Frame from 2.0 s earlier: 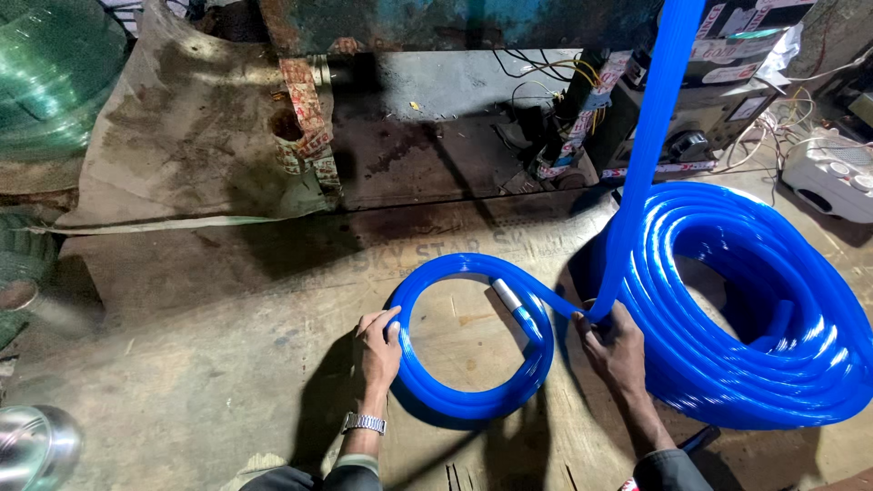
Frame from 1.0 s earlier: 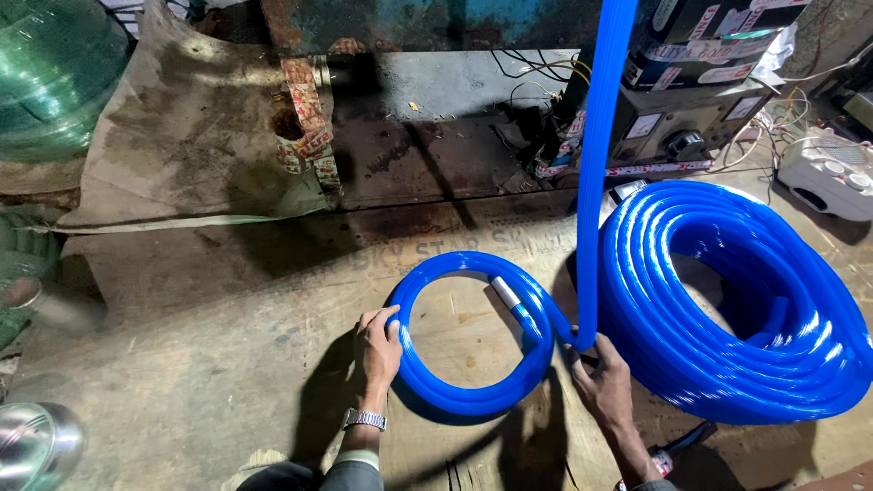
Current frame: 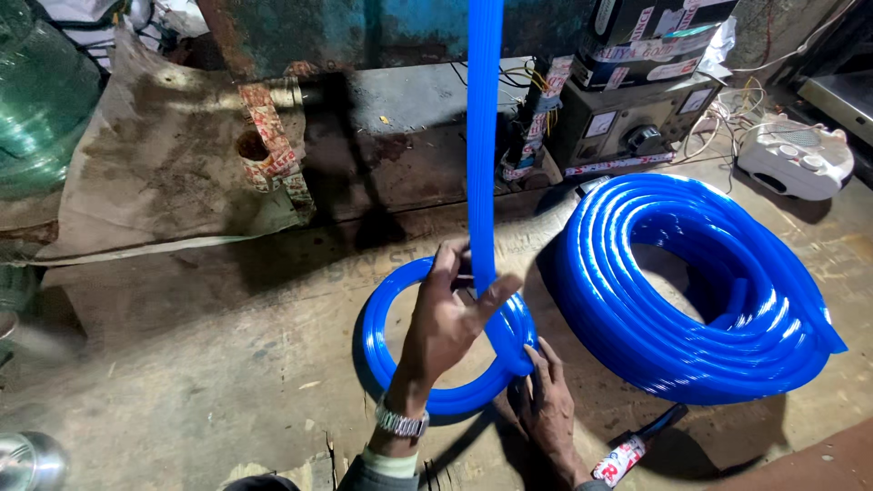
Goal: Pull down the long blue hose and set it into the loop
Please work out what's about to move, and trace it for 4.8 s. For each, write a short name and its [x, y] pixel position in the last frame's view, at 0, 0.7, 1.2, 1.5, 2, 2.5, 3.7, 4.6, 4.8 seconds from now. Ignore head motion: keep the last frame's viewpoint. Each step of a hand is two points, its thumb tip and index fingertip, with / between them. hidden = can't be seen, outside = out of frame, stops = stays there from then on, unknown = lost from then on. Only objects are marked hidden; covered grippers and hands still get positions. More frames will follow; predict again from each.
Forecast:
long blue hose with metal tip: [482, 269] [443, 265] [439, 264] [435, 264] [435, 262] [432, 264] [427, 264] stops
left hand: [515, 279]/[493, 260] [441, 329]/[455, 306] [426, 341]/[444, 322] [420, 346]/[436, 331] [405, 361]/[426, 375] [416, 349]/[417, 398] [367, 346]/[374, 343] [360, 339]/[363, 357] [360, 341]/[362, 359]
right hand: [522, 375]/[527, 344] [515, 382]/[527, 344] [505, 389]/[524, 343] [515, 384]/[522, 342] [521, 375]/[523, 338] [514, 373]/[520, 339] [525, 364]/[526, 342] [515, 370]/[528, 346] [509, 373]/[525, 347]

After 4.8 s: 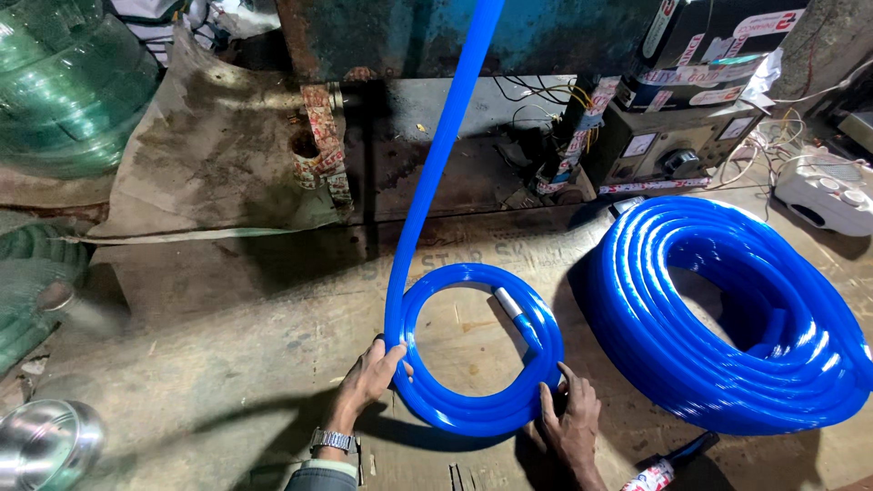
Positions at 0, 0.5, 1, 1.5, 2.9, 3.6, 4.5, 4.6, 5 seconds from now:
left hand: [403, 343]/[402, 361] [395, 348]/[387, 350] [393, 349]/[385, 352] [393, 342]/[381, 331] [390, 340]/[379, 311] [389, 340]/[386, 313] stops
right hand: [543, 389]/[560, 363] [517, 406]/[533, 380] [480, 444]/[483, 419] [471, 440]/[454, 414] [441, 431]/[425, 404] [467, 144]/[473, 115] [557, 166]/[572, 151] [569, 170]/[583, 156] [560, 200]/[571, 186]

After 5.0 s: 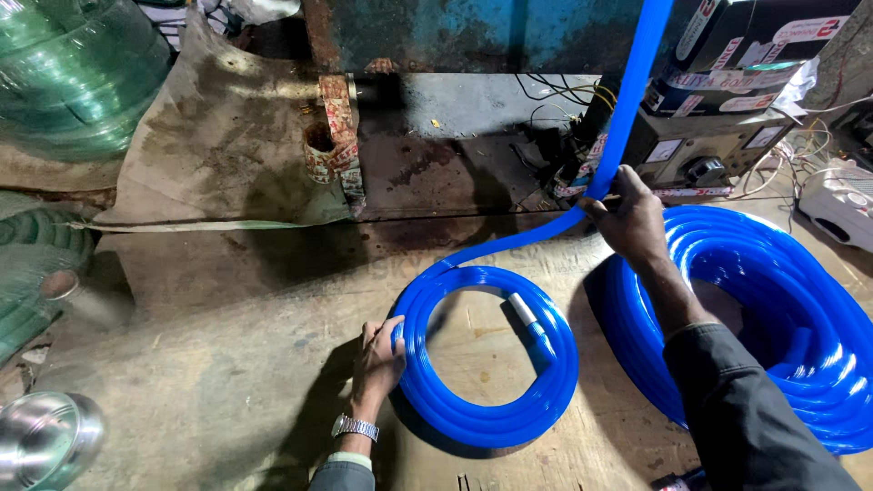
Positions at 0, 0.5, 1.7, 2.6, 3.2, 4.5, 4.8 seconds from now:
left hand: [400, 337]/[400, 316] [401, 335]/[406, 314] [400, 330]/[407, 311] [392, 326]/[404, 307] [399, 330]/[406, 312] [408, 340]/[417, 327] [438, 342]/[445, 331]
right hand: [583, 203]/[596, 189] [588, 222]/[606, 204] [595, 252]/[608, 229] [584, 280]/[596, 263] [584, 299]/[592, 281] [625, 294]/[627, 284] [610, 334]/[617, 315]

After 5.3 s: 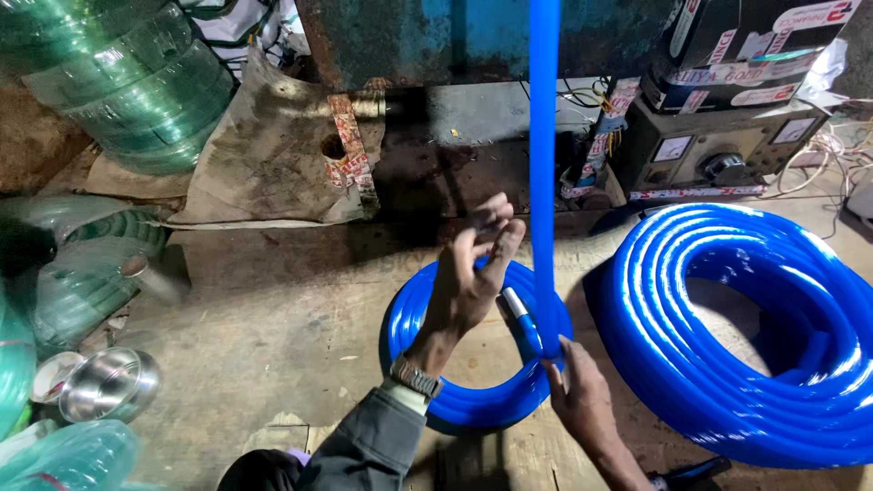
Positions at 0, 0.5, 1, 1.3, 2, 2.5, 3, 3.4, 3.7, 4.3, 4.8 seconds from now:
long blue hose with metal tip: [516, 277] [521, 286] [489, 277] [497, 278] [489, 266] [479, 261] [475, 260] [479, 262] [476, 258] [479, 262] [480, 265]
left hand: [516, 231]/[507, 196] [539, 244]/[537, 231] [510, 299]/[518, 280] [529, 320]/[540, 303] [526, 337]/[545, 325] [516, 347]/[533, 335] [488, 356]/[513, 365] [469, 357]/[488, 365] [471, 363]/[474, 364] [456, 386]/[458, 378] [435, 352]/[435, 346]
right hand: [546, 366]/[560, 339] [539, 371]/[544, 346] [574, 381]/[568, 348] [600, 372]/[580, 351] [572, 384]/[579, 369] [560, 384]/[586, 374] [555, 390]/[577, 380] [556, 391]/[581, 382] [557, 383]/[578, 385] [563, 387]/[577, 388] [544, 401]/[572, 381]

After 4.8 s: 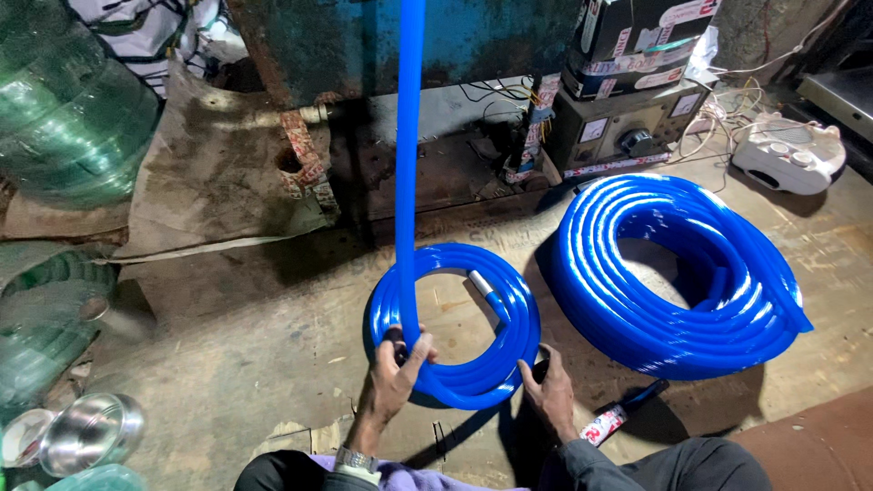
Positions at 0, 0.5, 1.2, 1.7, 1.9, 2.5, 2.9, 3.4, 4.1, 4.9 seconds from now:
left hand: [428, 337]/[425, 332] [398, 329]/[401, 326] [391, 326]/[396, 324] [387, 327]/[394, 326] [391, 337]/[399, 340] [378, 323]/[384, 327] [375, 318]/[374, 319] [367, 319]/[364, 328] [367, 322]/[356, 311] [368, 321]/[352, 301]
right hand: [519, 364]/[540, 343] [511, 372]/[533, 349] [517, 371]/[529, 352] [474, 410]/[481, 390] [479, 412]/[484, 391] [463, 413]/[466, 396] [462, 410]/[455, 393] [452, 412]/[434, 395] [420, 407]/[410, 390] [416, 405]/[404, 383]

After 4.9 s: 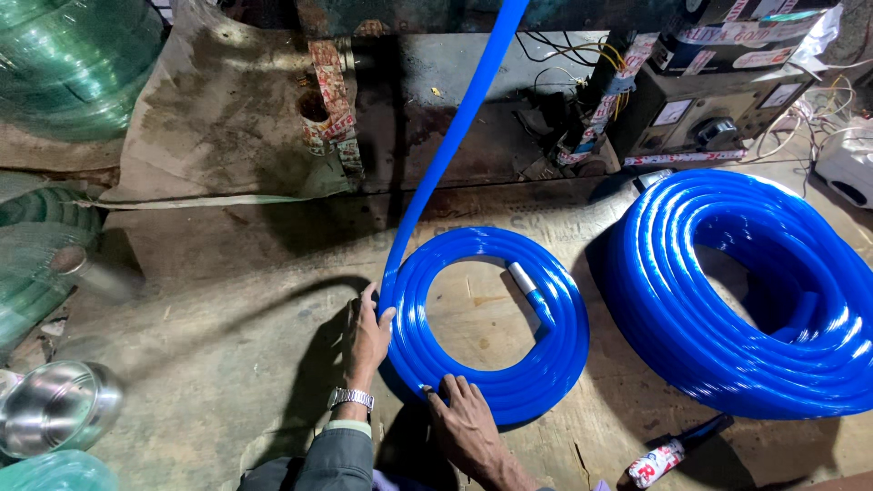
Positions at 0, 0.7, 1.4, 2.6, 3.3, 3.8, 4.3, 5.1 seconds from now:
left hand: [390, 308]/[373, 282] [390, 311]/[390, 287] [390, 308]/[387, 286] [389, 308]/[393, 288] [389, 310]/[392, 288] [391, 308]/[395, 292] [384, 303]/[392, 288] [396, 332]/[394, 295]
right hand: [439, 412]/[426, 385] [458, 312]/[459, 289] [497, 29]/[512, 4] [583, 131]/[600, 119] [567, 166]/[590, 156] [577, 184]/[595, 174] [585, 197]/[600, 185] [582, 218]/[597, 203]

